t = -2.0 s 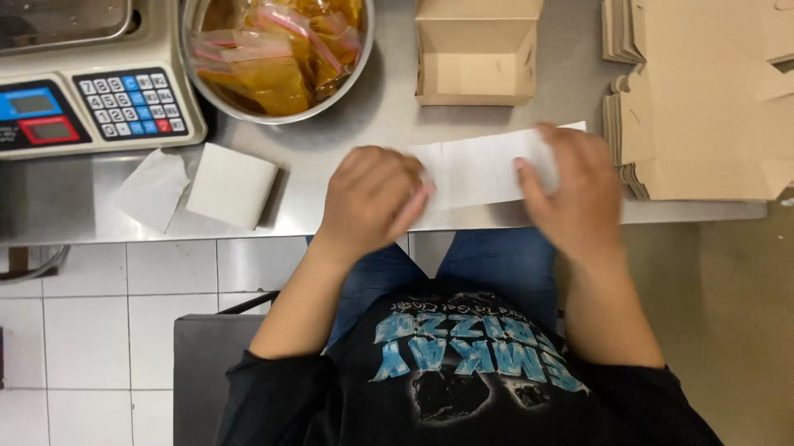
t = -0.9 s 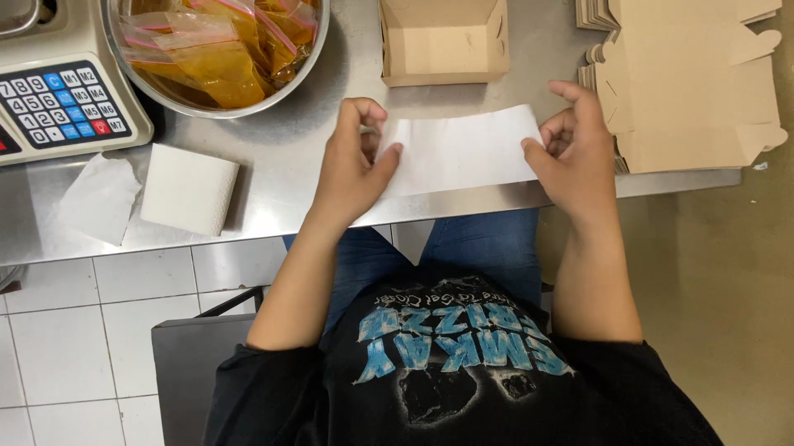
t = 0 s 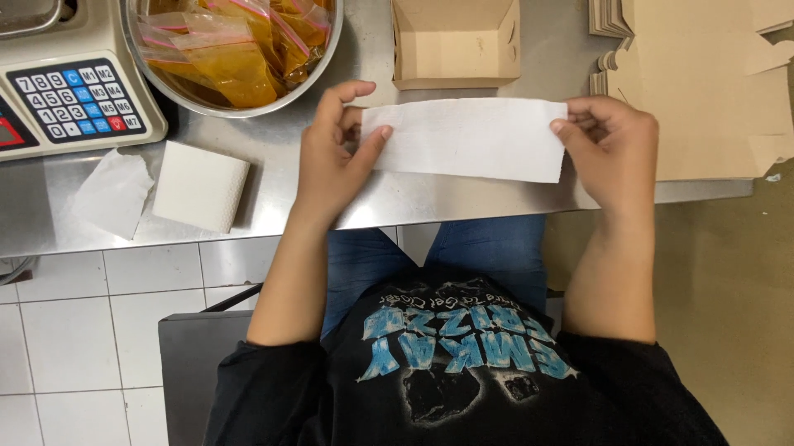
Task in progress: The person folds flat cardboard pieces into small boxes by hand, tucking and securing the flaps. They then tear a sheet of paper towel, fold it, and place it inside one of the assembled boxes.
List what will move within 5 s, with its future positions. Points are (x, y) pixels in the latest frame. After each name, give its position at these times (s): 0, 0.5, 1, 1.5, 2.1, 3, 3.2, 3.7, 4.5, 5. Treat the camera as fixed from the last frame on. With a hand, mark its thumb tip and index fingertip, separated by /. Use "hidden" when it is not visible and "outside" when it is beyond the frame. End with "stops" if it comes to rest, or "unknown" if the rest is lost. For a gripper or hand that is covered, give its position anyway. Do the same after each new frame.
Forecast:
white paper towel sheet: (464, 139) (448, 137) (456, 144) (453, 154) (447, 158) (433, 146) (428, 150) (430, 161) stops
left hand: (386, 127)/(372, 92) (358, 167)/(376, 166) (454, 202)/(468, 166) (439, 156)/(418, 107) (402, 159)/(396, 118) (418, 159)/(402, 122) (404, 165)/(392, 126) (390, 166)/(377, 130) stops
right hand: (556, 121)/(560, 109) (558, 143)/(541, 149) (547, 146)/(572, 103) (478, 158)/(483, 131) (490, 166)/(504, 126) (438, 178)/(439, 183) (424, 183)/(425, 187) (460, 165)/(471, 146) (453, 168)/(455, 141) (456, 165)/(456, 140)

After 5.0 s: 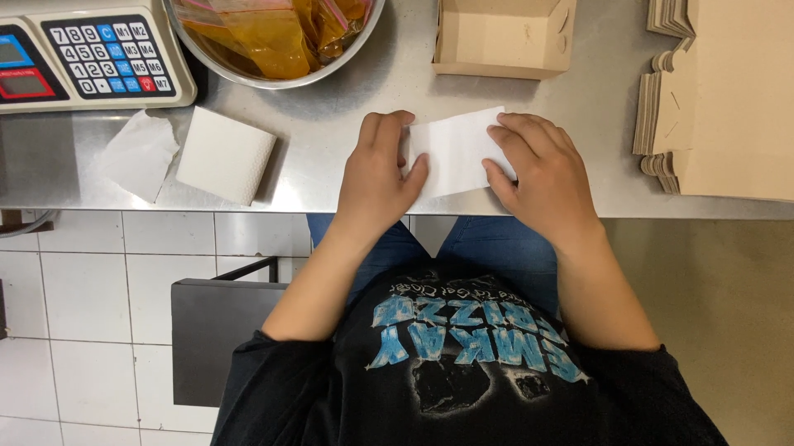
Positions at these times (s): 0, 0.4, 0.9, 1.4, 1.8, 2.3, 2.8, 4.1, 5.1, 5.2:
white paper towel sheet: (457, 152) (472, 149) (471, 147) (467, 141) (465, 143) (470, 148) (500, 150) (502, 20) (501, 30) (497, 32)
left hand: (418, 158)/(409, 121) (468, 171)/(467, 143) (473, 173)/(467, 141) (491, 179)/(492, 146) (487, 185)/(492, 147) (462, 165)/(448, 118) (482, 169)/(492, 122) (424, 19)/(456, 16) (445, 35)/(458, 25) (444, 37)/(459, 27)
right hand: (487, 159)/(491, 133) (506, 162)/(512, 135) (515, 173)/(515, 166) (506, 162)/(508, 161) (493, 155)/(495, 142) (497, 162)/(508, 115) (504, 166)/(516, 87) (537, 24)/outside (529, 45)/(533, 7) (527, 52)/(533, 11)

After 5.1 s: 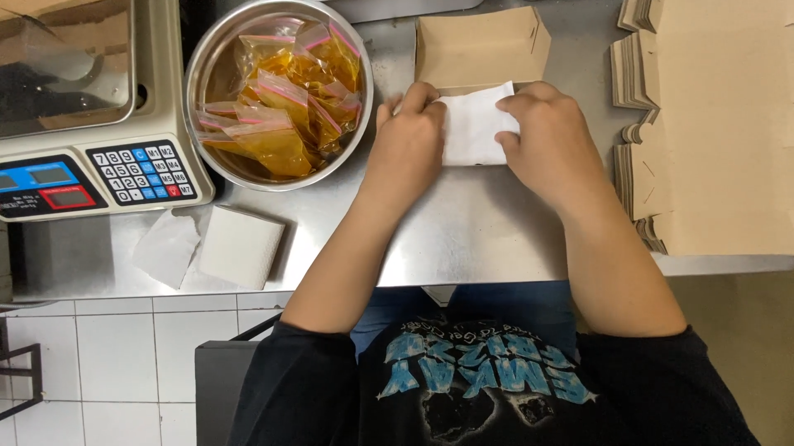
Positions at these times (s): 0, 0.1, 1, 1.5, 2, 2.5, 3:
white paper towel sheet: (475, 125) (472, 125) (475, 129) (469, 123) (480, 111) (494, 115) (500, 91)
left hand: (425, 133)/(437, 123) (425, 134)/(438, 123) (425, 139)/(438, 144) (431, 144)/(446, 130) (461, 140)/(463, 129) (460, 124)/(460, 142) (462, 84)/(472, 86)
right hand: (502, 135)/(502, 104) (502, 139)/(503, 105) (517, 145)/(518, 142) (502, 117)/(494, 102) (513, 104)/(509, 90) (524, 125)/(510, 128) (534, 87)/(526, 102)

